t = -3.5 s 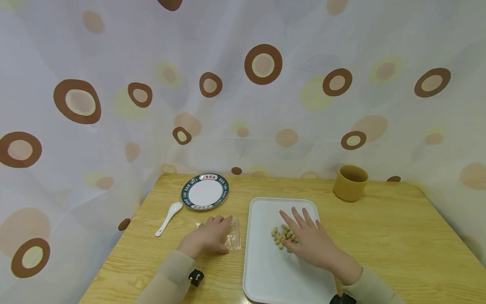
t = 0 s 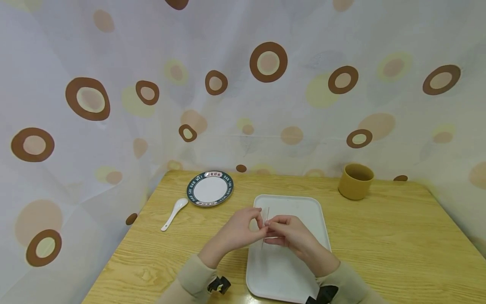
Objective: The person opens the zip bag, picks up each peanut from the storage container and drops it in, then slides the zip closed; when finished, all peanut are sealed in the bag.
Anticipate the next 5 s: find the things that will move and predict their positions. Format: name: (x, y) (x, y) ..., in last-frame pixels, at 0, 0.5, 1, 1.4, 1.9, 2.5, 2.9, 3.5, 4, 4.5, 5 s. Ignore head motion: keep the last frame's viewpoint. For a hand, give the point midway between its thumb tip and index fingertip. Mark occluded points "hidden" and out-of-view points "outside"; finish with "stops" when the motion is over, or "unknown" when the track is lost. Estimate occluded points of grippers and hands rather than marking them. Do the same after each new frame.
clear plastic zip bag: (257, 231) (259, 231) (262, 230) (260, 233) (261, 237) (267, 257) (261, 250) (254, 242) (249, 237) stops
left hand: (268, 226) (266, 226) (262, 222) (256, 217) (261, 217) (264, 236) (257, 230) (261, 224) (272, 218) (273, 220) (268, 217)
right hand: (270, 222) (272, 223) (275, 225) (279, 222) (276, 221) (279, 232) (281, 229) (284, 228) (275, 221) (273, 218) (290, 209)

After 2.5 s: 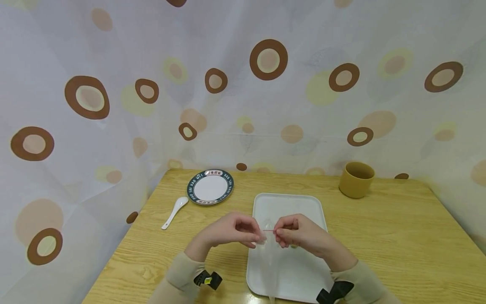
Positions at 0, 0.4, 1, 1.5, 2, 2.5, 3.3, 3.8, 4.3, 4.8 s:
clear plastic zip bag: (267, 256) (261, 248) (255, 241) (250, 235) (249, 236) (247, 233) (246, 230) stops
left hand: (264, 234) (257, 229) (261, 222) (272, 216) (273, 219) (268, 216) (264, 215) stops
right hand: (279, 231) (282, 227) (284, 226) (275, 220) (273, 216) (290, 207) (306, 227) (306, 231) (307, 232) (307, 227)

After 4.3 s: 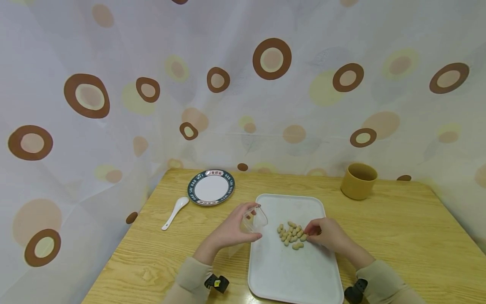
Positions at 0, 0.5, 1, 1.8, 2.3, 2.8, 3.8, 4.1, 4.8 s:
peanut in shell: (304, 237) (304, 232) (294, 217) (266, 218) (261, 217) hidden hidden hidden hidden
right hand: (309, 233) (309, 229) (300, 215) (275, 216) (270, 214) (284, 210) (304, 225) (304, 227) (304, 231)

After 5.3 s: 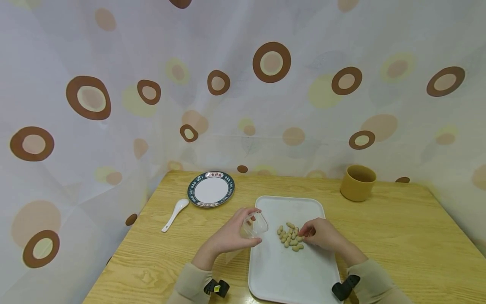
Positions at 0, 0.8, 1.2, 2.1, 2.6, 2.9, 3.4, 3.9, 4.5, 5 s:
peanut in shell: (299, 239) (299, 226) (295, 220) (268, 221) hidden hidden hidden hidden hidden hidden
right hand: (304, 235) (304, 224) (300, 218) (274, 219) (271, 219) (282, 219) (298, 222) (303, 229) (303, 237) (302, 240)

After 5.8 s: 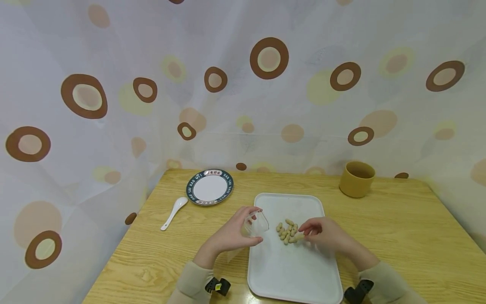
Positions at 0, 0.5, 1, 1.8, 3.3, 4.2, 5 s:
long peanut in shell: (299, 236) (298, 225) (284, 219) hidden hidden hidden hidden
right hand: (304, 232) (302, 221) (290, 215) (276, 217) (299, 217) (298, 226) (300, 227)

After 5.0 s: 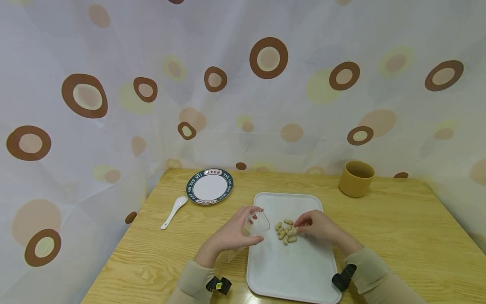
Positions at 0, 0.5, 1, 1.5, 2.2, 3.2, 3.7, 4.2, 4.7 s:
peanut in shell: (293, 231) (290, 222) (275, 218) hidden hidden hidden hidden hidden hidden
right hand: (299, 226) (296, 218) (283, 215) (275, 216) (290, 217) (297, 232) (297, 234) (296, 235) (297, 229)

